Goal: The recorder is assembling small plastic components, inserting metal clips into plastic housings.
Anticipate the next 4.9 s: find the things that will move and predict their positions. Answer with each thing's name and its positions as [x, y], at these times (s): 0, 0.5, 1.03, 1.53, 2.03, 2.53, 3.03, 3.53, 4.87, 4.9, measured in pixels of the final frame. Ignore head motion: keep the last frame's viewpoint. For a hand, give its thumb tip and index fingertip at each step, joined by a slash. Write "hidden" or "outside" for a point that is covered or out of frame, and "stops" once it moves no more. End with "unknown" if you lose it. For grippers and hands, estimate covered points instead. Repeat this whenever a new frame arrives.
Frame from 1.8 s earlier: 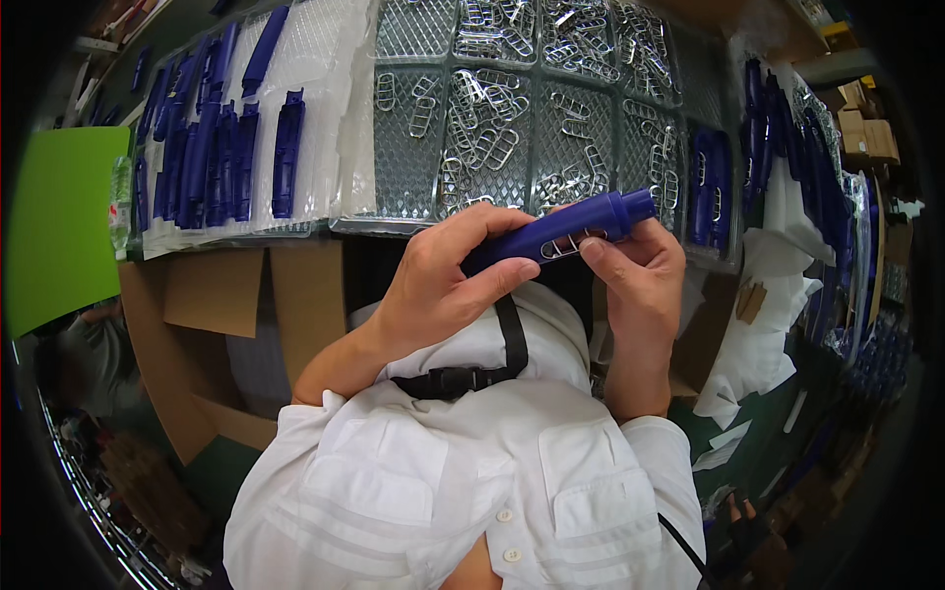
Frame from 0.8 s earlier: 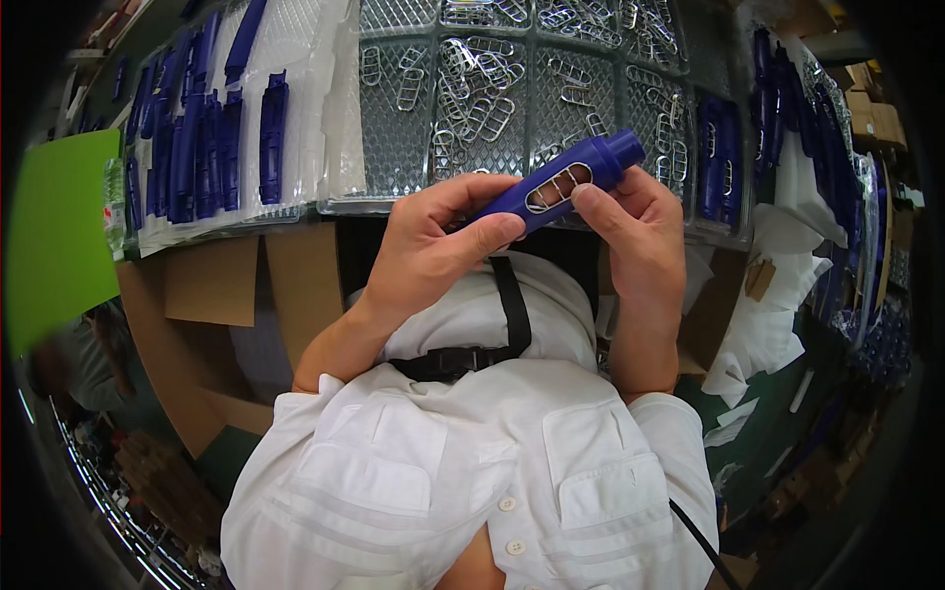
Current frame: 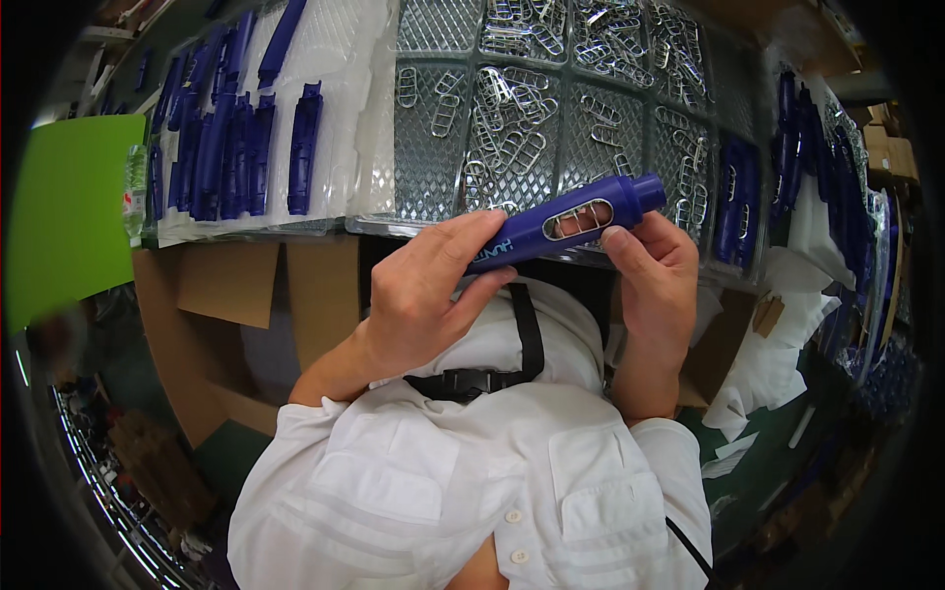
blue plastic housing with metal clip: [561, 224] outside hidden hidden hidden hidden hidden hidden hidden hidden
oval metal clip: hidden hidden [618, 54] [622, 87] [626, 123] [628, 161] [633, 178] [638, 195] [498, 315] [498, 315]
left hand: [497, 267]/[498, 211] outside [105, 343]/[89, 322] [188, 309]/[202, 271] [205, 252]/[204, 241] [270, 236]/[265, 223] [281, 313]/[280, 302] [261, 317]/[267, 322] [484, 337]/[521, 287] [484, 337]/[521, 287]
right hand: [605, 232]/[595, 206] [638, 252]/[634, 223] [636, 72]/[632, 55] [648, 47]/[647, 37] [716, 148]/[707, 125] [629, 168]/[636, 158] [680, 175]/[678, 168] [641, 207]/[639, 187] [532, 296]/[526, 284] [532, 296]/[526, 284]

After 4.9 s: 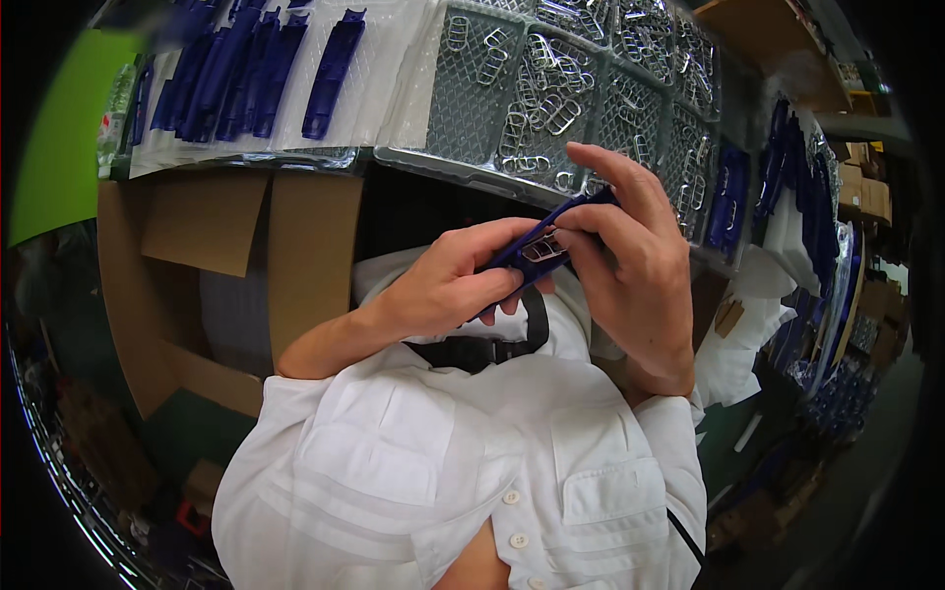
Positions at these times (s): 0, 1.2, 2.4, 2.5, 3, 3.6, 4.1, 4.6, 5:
blue plastic housing: [543, 243] [556, 209] [609, 275] [612, 263] [665, 237] [672, 204] [652, 223] [621, 214] [646, 250]
oval metal clip: [543, 246] [553, 210] [639, 276] [642, 262] [666, 236] [671, 211] [660, 228] [637, 205] [659, 250]
left hand: [514, 275]/[550, 230] [543, 216]/[546, 230] [544, 300]/[569, 244] [549, 296]/[571, 237] [637, 253]/[629, 240] [646, 226]/[623, 251] [612, 256]/[609, 246] [557, 273]/[573, 192] [563, 304]/[583, 219]
right hand: [578, 230]/[579, 215] [572, 204]/[582, 176] [680, 292]/[700, 218] [685, 279]/[697, 206] [726, 223]/[702, 156] [723, 209]/[703, 135] [690, 229]/[665, 147] [664, 210]/[656, 135] [681, 254]/[643, 201]

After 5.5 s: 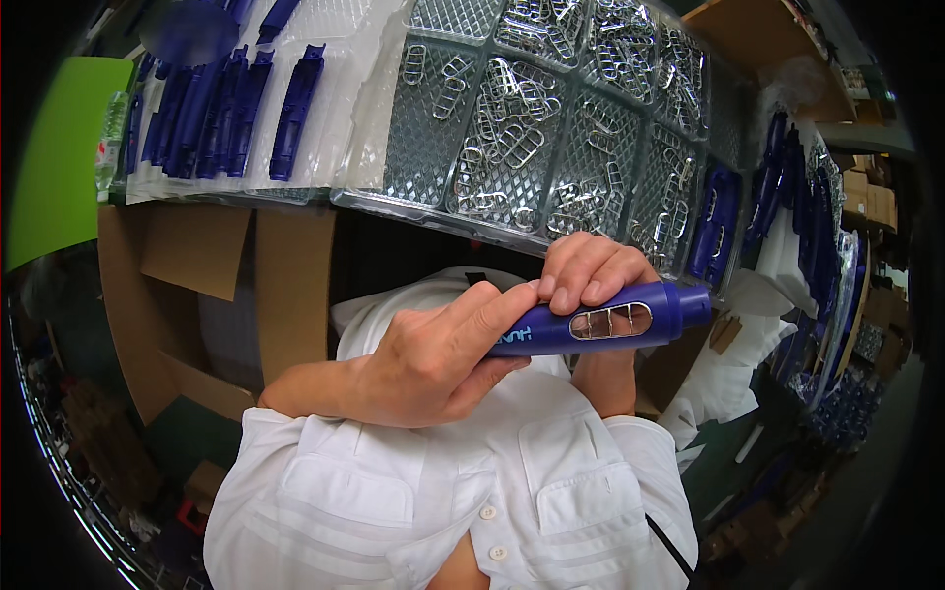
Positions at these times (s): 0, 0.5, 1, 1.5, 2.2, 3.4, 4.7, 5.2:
blue plastic housing: [594, 320] [584, 291] outside hidden hidden hidden hidden hidden
oval metal clip: [610, 322] [601, 296] hidden hidden hidden hidden hidden hidden
white foam sheet: [227, 330] [227, 330] hidden hidden [249, 300] [485, 438] [628, 309] [628, 309]
left hand: [508, 355]/[532, 280] [499, 330]/[521, 256] outside [83, 107]/[78, 87] [279, 253]/[271, 246] [536, 435]/[564, 429] [193, 233]/[201, 223] [195, 223]/[193, 214]
right hand: [636, 330]/[589, 299] [613, 302]/[565, 256] [588, 275]/[591, 245] [620, 316]/[616, 290] [460, 316]/[450, 304] [518, 387]/[557, 358] [698, 341]/[699, 337] [670, 229]/[667, 212]

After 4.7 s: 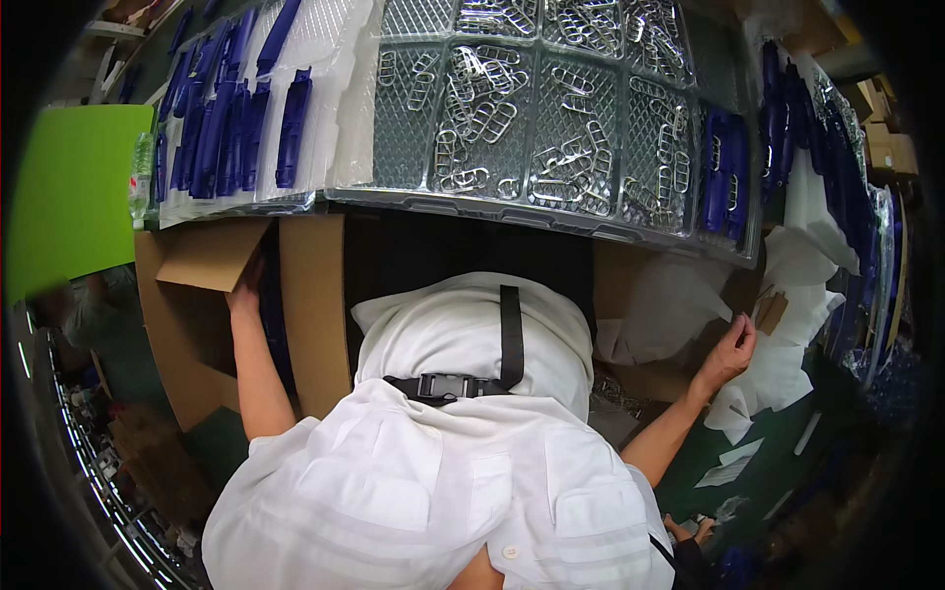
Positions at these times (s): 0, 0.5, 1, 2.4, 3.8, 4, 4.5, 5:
blue plastic housing: hidden hidden hidden hidden [438, 227] [504, 227] [485, 208] [508, 218]
oval metal clip: hidden hidden hidden hidden [596, 196] [563, 235] [571, 244] [526, 204]
left hand: [228, 255]/[235, 246] [228, 245]/[227, 238] [295, 267]/[288, 259] [264, 298]/[255, 299] [391, 219]/[457, 208] [467, 223]/[529, 204] [447, 216]/[506, 179] [472, 230]/[517, 190]
right hand: [737, 316]/[739, 312] [676, 186]/[669, 169] [698, 151]/[704, 131] [707, 133]/[713, 113] [620, 188]/[623, 162] [587, 227]/[597, 201] [579, 244]/[568, 187] [552, 201]/[556, 176]

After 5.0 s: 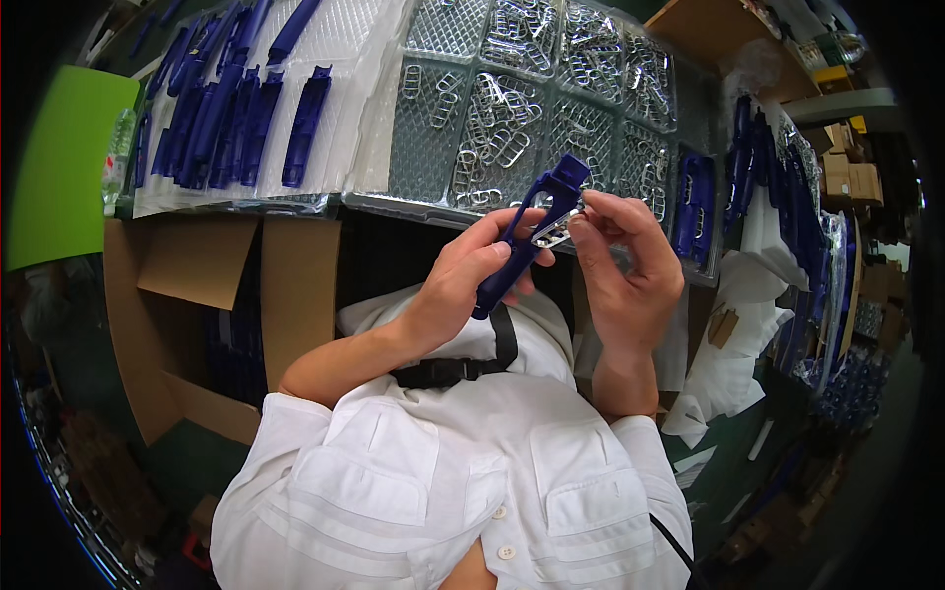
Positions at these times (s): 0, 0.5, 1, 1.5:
oval metal clip: [558, 226] [536, 233] [531, 242] hidden
left hand: [502, 244]/[533, 212] [507, 256]/[537, 226] [512, 269]/[531, 234] [527, 245]/[527, 258]
right hand: [578, 225]/[587, 205] [560, 221]/[570, 214] [553, 229]/[588, 196] [544, 233]/[556, 215]

